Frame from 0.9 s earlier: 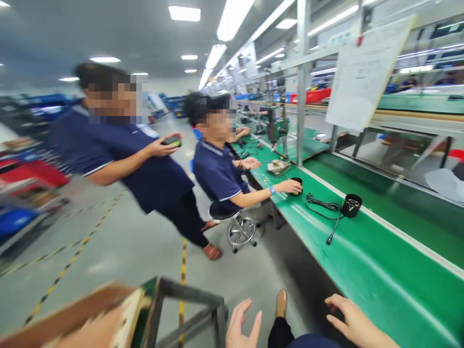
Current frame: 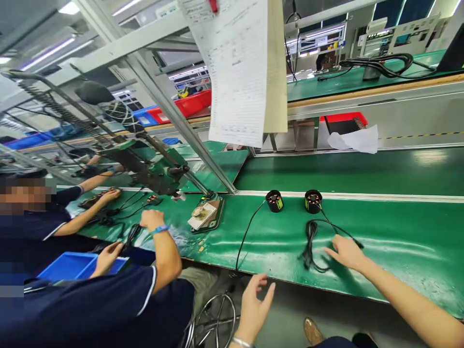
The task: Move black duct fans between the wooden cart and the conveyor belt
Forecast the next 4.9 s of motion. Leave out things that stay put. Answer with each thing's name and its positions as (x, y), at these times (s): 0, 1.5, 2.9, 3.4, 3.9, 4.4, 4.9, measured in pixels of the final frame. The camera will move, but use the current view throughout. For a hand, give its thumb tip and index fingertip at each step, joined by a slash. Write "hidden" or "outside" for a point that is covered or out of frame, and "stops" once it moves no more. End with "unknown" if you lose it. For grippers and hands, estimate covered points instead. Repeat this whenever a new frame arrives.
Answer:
black duct fan with power cord: (274, 201) (284, 208) (321, 224) outside hidden hidden hidden
left hand: (273, 286)/(267, 278) (284, 220)/(282, 205) (314, 236)/(309, 207) outside unknown
right hand: (326, 248)/(336, 251) (395, 330)/(382, 326) unknown

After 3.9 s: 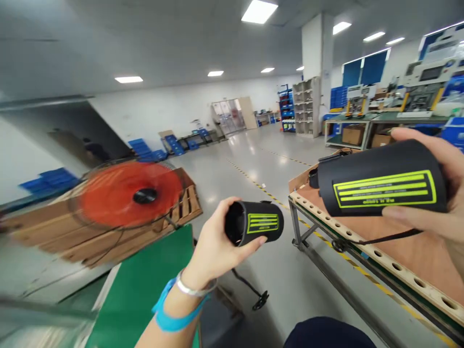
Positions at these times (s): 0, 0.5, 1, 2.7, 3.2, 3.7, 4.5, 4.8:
black duct fan with power cord: (381, 181) (352, 170) (353, 192) (361, 217) (345, 182) (347, 180) (349, 184) (349, 188)
black duct fan with power cord: (254, 223) (321, 173) (334, 186) (333, 195) (327, 171) (329, 171) (332, 173) (331, 178)
left hand: (260, 237)/(241, 202) (326, 183)/(321, 166) (337, 196)/(337, 182) (306, 241)/(304, 248) (333, 196)/(349, 208) (343, 213)/(361, 203) (331, 208)/(331, 202) (332, 173)/(332, 171)
right hand: (373, 200)/(394, 130) (351, 182)/(368, 159) (348, 199)/(364, 188) (329, 287)/(333, 281) (334, 207)/(344, 200) (337, 203)/(336, 207) (348, 218)/(360, 206) (391, 209)/(389, 199)

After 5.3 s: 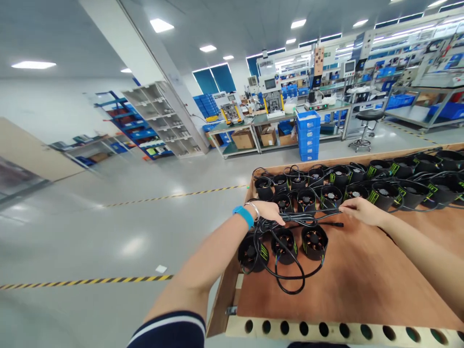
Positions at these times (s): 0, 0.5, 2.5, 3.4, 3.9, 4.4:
left hand: (285, 226)/(273, 222) (287, 226)/(277, 225) (273, 225)/(268, 225) unknown
right hand: (339, 209)/(346, 216) (338, 205)/(342, 207) (346, 230)/(338, 234) unknown

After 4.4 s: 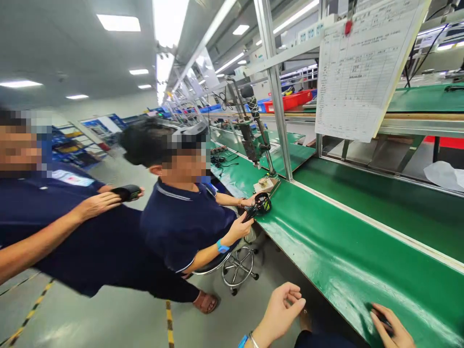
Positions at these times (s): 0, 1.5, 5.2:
left hand: (304, 305)/(301, 295) (315, 234)/(315, 214) unknown

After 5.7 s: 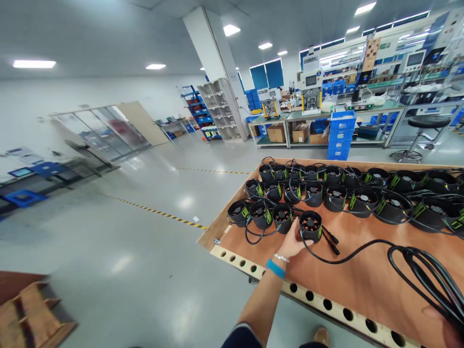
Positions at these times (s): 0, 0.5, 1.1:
black duct fan with power cord: (310, 226) (286, 194) (309, 229)
left hand: (312, 246)/(300, 220) (315, 220)/(310, 214) (279, 194)/(276, 191)

